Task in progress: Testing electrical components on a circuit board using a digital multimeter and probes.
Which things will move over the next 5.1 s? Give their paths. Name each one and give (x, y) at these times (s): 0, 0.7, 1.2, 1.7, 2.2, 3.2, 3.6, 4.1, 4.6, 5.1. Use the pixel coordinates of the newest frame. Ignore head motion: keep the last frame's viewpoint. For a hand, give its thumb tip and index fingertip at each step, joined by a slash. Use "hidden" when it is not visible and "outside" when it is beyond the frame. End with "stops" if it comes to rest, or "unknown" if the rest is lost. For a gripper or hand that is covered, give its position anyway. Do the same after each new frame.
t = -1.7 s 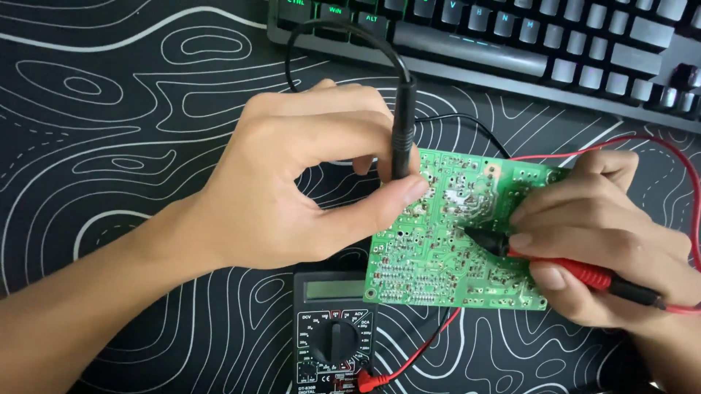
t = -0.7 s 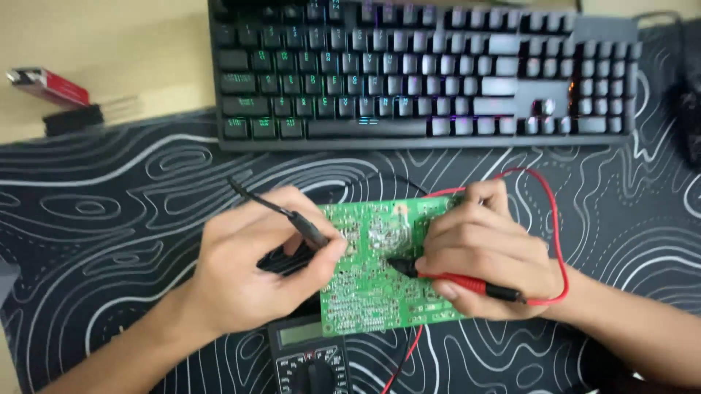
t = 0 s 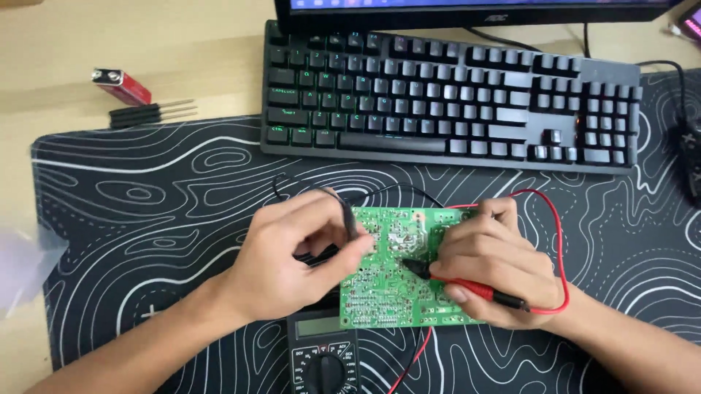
black multimeter probe: (349, 222) (340, 214) (351, 240) (344, 237) (336, 231) (349, 245) stops
red multimeter probe: (471, 288) (472, 297) (514, 270) (541, 239) (537, 236) (488, 272) (502, 280) (494, 281) (495, 266) (485, 257)
left hand: (372, 242)/(355, 246) (365, 236)/(360, 241) (368, 245)/(358, 246) (369, 245)/(358, 243) (372, 243)/(368, 232) (384, 252)/(382, 238) stops
right hand: (448, 288)/(436, 272) (451, 295)/(431, 283) (493, 272)/(469, 255) (518, 224)/(504, 229) (498, 224)/(502, 223) (465, 266)/(448, 254) (479, 277)/(462, 262) (469, 274)/(452, 265) (471, 264)/(460, 258) (466, 256)/(451, 242)

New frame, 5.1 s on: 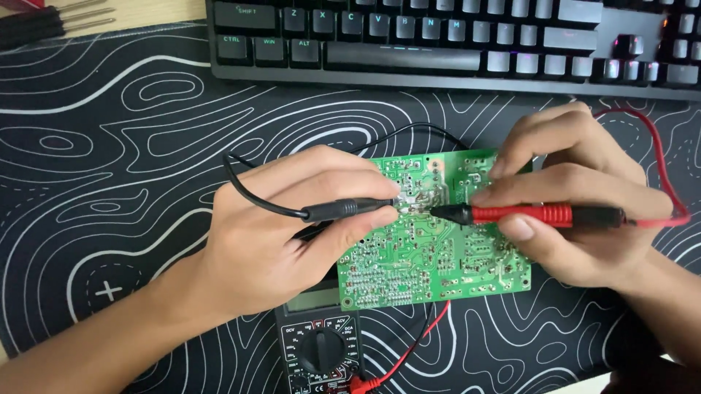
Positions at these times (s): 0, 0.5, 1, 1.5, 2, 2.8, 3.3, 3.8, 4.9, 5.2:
red multimeter probe: (531, 216) (537, 206) (525, 197) (519, 197) (520, 191) (515, 193) (518, 186) (538, 163) (535, 151) (534, 153)
right hand: (505, 214)/(483, 195) (513, 203)/(490, 192) (504, 196)/(482, 194) (503, 197)/(475, 204) (507, 192)/(477, 197) (501, 192)/(476, 196) (502, 186)/(476, 189) (520, 162)/(492, 162) (518, 148)/(490, 156) (518, 149)/(489, 159)

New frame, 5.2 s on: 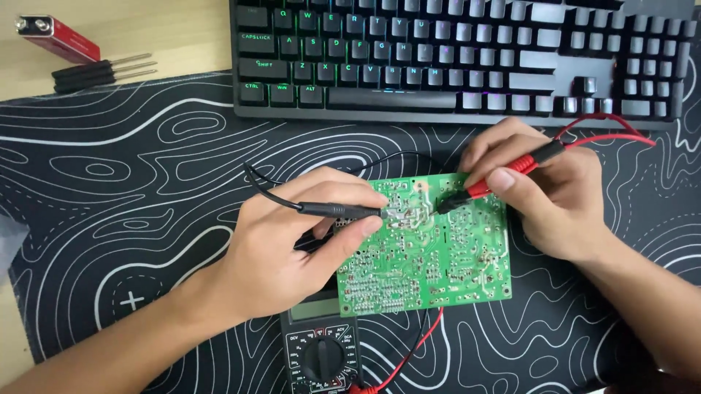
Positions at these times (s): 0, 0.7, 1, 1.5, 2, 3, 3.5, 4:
black multimeter probe: (340, 210) (338, 210) (338, 211) (339, 206) (335, 200) (336, 188) (353, 219) (321, 167)
red multimeter probe: (504, 175) (507, 185) (500, 200) (500, 203) (499, 201) (498, 202) (495, 206) (517, 201)
left hand: (372, 222)/(377, 206) (371, 224)/(377, 209) (371, 224)/(377, 209) (375, 224)/(378, 213) (371, 221)/(378, 206) (362, 214)/(362, 220) (372, 236)/(343, 244) (344, 205)/(326, 216)
right hand: (489, 172)/(468, 181) (496, 183)/(471, 181) (481, 204)/(463, 188) (480, 201)/(463, 190) (479, 201)/(462, 190) (479, 203)/(464, 191) (478, 202)/(463, 195) (512, 198)/(483, 187)

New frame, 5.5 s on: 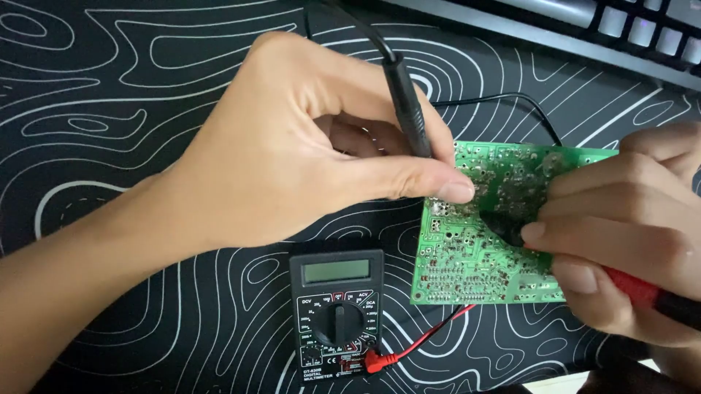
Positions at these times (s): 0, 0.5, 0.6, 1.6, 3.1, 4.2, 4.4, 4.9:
black multimeter probe: (407, 107) (411, 110) (414, 109) (422, 130) (451, 206) (420, 180) (420, 165) (414, 151)
red multimeter probe: (613, 279) (615, 280) (616, 280) (624, 295) (639, 298) (622, 298) (617, 283) (617, 282)
green circuit board: (519, 224) (517, 224) (518, 221) (519, 228) (525, 227) (528, 233) (543, 232) (540, 235)
left hand: (448, 162)/(424, 155) (444, 167)/(421, 159) (446, 172)/(424, 164) (440, 165)/(421, 160) (451, 209)/(431, 203) (500, 221)/(472, 211) (501, 203)/(469, 193) (493, 199)/(476, 189)
right hand: (574, 264)/(521, 236) (565, 260)/(520, 235) (568, 263)/(523, 235) (570, 279)/(532, 238) (573, 257)/(545, 237) (561, 275)/(540, 252) (557, 257)/(541, 238) (569, 263)/(541, 244)

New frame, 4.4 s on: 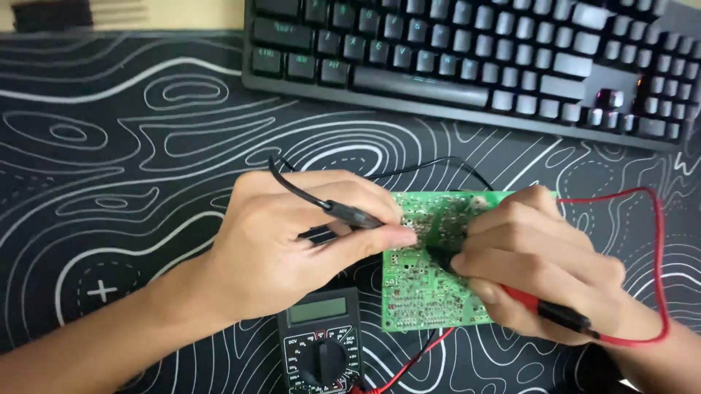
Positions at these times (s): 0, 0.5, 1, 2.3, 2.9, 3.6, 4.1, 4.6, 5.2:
black multimeter probe: (355, 216) (350, 206) (352, 203) (347, 206) (347, 207) (345, 205) (346, 207) (351, 227) (358, 223)
red multimeter probe: (518, 293) (514, 291) (511, 293) (511, 293) (515, 295) (516, 291) (538, 288) (544, 277) (529, 272)
right hand: (475, 278)/(462, 263) (478, 280)/(460, 268) (472, 278)/(460, 269) (473, 277)/(463, 270) (476, 281)/(460, 271) (479, 277)/(463, 267) (502, 267)/(486, 267) (504, 259)/(475, 249) (489, 252)/(472, 240)

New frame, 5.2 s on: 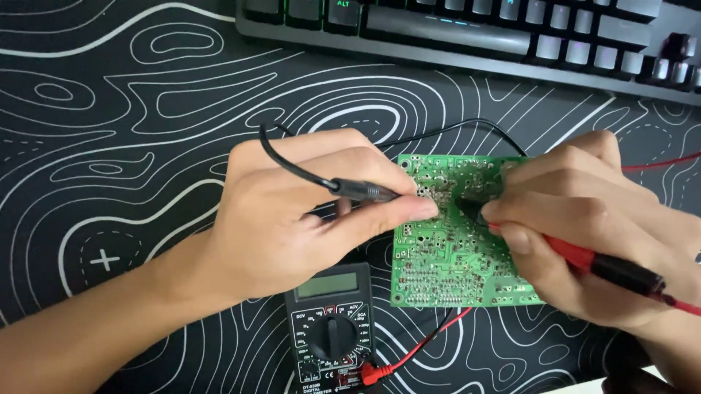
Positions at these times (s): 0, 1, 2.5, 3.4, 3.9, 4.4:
black multimeter probe: (365, 192) (361, 201) hidden (386, 181) (425, 276) (372, 129)
red multimeter probe: (566, 251) (578, 232) (616, 164) (623, 178) (588, 171) (580, 167)
green circuit board: (489, 231) (489, 231) (466, 217) (478, 226) stops
left hand: (435, 208)/(411, 205) (436, 225)/(427, 211) (437, 218)/(439, 191) (421, 213)/(420, 197) (419, 230)/(435, 226) (406, 191)/(413, 176)
right hand: (518, 227)/(499, 213) (531, 226)/(515, 199) (600, 149)/(593, 170) (608, 171)/(599, 158) (533, 159)/(545, 151) (515, 154)/(527, 148)

